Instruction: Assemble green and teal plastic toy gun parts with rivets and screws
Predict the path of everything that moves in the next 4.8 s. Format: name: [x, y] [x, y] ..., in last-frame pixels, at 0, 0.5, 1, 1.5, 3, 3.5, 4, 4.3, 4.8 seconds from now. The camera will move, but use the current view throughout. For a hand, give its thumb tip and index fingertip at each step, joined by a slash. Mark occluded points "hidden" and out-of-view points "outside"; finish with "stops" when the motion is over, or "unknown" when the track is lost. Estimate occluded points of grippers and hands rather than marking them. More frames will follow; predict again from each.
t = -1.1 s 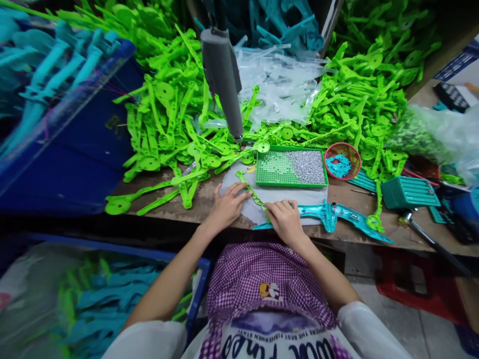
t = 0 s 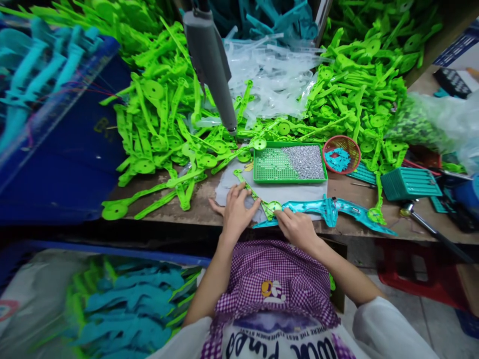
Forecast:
left hand: [258, 197]/[253, 194] [256, 199]/[253, 194] [250, 194]/[252, 195] [250, 194]/[250, 197] [250, 193]/[249, 193] [257, 204]/[263, 203] [260, 207]/[263, 206] stops
right hand: [279, 216]/[274, 212] [280, 213]/[279, 214] [260, 204]/[258, 201] [259, 204]/[253, 200] [271, 211]/[268, 209] [272, 213]/[269, 213] [278, 211]/[271, 207] [277, 210]/[269, 210] [278, 202]/[276, 202]

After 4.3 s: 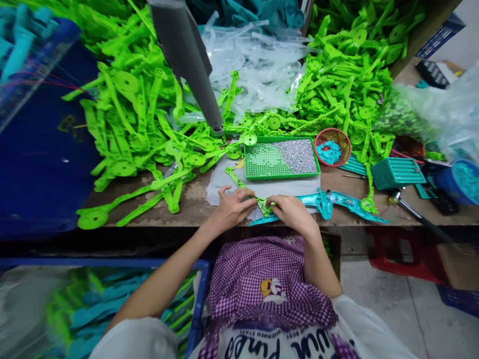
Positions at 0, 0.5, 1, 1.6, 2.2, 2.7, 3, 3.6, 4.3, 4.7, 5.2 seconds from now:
left hand: [253, 205]/[256, 203] [253, 205]/[256, 202] [253, 204]/[256, 203] [252, 205]/[258, 203] [283, 209]/[286, 207] [282, 210]/[288, 206] [282, 209]/[286, 207] [283, 209]/[286, 207] [223, 189]/[225, 184] [247, 176]/[248, 172] [254, 198]/[256, 194]
right hand: [271, 206]/[264, 207] [272, 198]/[270, 198] [277, 204]/[271, 203] [289, 207]/[283, 206] [294, 203]/[293, 201] [293, 201]/[294, 203] [300, 197]/[299, 200] [310, 197]/[309, 196] [276, 216]/[271, 209] [275, 217]/[270, 209] [258, 190]/[257, 196]

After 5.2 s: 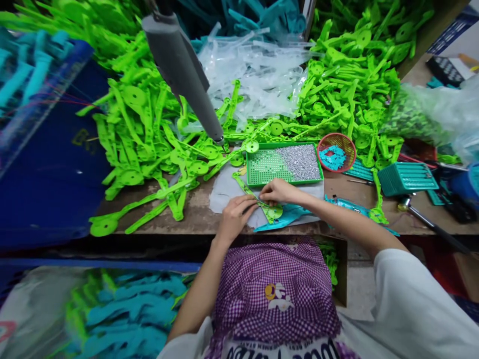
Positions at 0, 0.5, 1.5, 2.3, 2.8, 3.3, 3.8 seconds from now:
clear plastic insert strip: [174, 178] [174, 178] [174, 178] [171, 171] [155, 160] [205, 173] [268, 191]
left hand: [256, 205]/[258, 202] [256, 205]/[258, 204] [199, 197]/[200, 193] [172, 174]/[157, 166] [144, 164]/[138, 165] unknown
right hand: [260, 198]/[259, 203] [260, 200]/[260, 205] [255, 193]/[250, 193] [260, 234]/[254, 237] [236, 258]/[231, 258] [269, 258]/[261, 242] [286, 215]/[282, 196]

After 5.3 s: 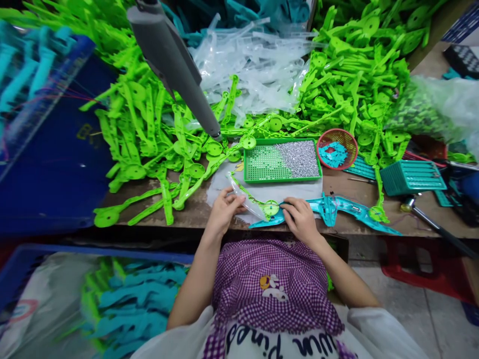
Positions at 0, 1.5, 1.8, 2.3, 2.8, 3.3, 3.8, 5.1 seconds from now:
green plastic arm cover with disc end: [231, 151] [231, 151] [231, 151] [231, 151] [217, 158] [247, 212] [252, 199] [254, 200]
left hand: [246, 195]/[236, 189] [240, 192]/[235, 185] [232, 190]/[227, 183] [219, 168]/[220, 157] [223, 157]/[230, 149] [228, 205]/[242, 196] [238, 197]/[238, 182] [240, 187]/[240, 185]
right hand: [285, 211]/[279, 208] [283, 213]/[278, 208] [273, 169]/[265, 158] [257, 191]/[253, 190] [246, 214]/[236, 210] [268, 221]/[264, 214] [267, 206]/[269, 199] [265, 221]/[261, 203]

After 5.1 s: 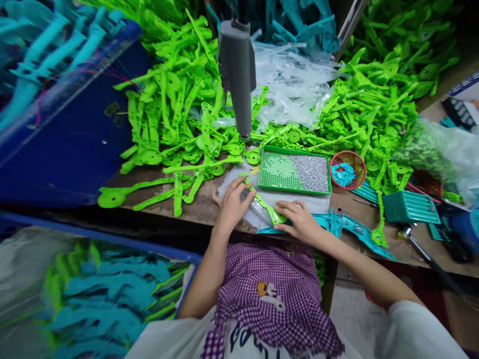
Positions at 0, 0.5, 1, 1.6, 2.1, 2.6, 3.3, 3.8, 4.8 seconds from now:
gray electric screwdriver: [238, 76] [238, 76] [239, 77] [280, 126] [279, 126] [246, 127] [226, 143] [280, 127] [278, 131]
left hand: [253, 190]/[252, 188] [251, 193]/[253, 188] [250, 193]/[252, 188] [251, 193]/[253, 188] [251, 193]/[253, 189] [251, 194]/[254, 189] [250, 195]/[253, 188] [251, 194]/[252, 189] [262, 199]/[253, 188]
right hand: [273, 228]/[271, 209] [274, 230]/[265, 215] [238, 94]/[238, 79] [274, 123]/[265, 133] [276, 126]/[265, 133] [233, 134]/[231, 148] [213, 149]/[226, 158] [272, 131]/[261, 140] [273, 132]/[264, 142]

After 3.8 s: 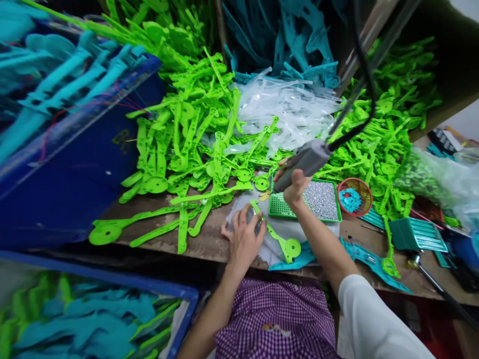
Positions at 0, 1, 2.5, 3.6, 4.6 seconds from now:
gray electric screwdriver: [302, 165] [297, 166] [307, 219] [314, 173] [359, 247]
left hand: [262, 223]/[262, 216] [273, 228]/[263, 216] [274, 231]/[263, 213] [266, 226]/[253, 209] [288, 236]/[289, 239]
right hand: [294, 168]/[278, 172] [292, 166]/[279, 172] [293, 237]/[282, 218] [306, 175]/[294, 179] [352, 275]/[313, 240]

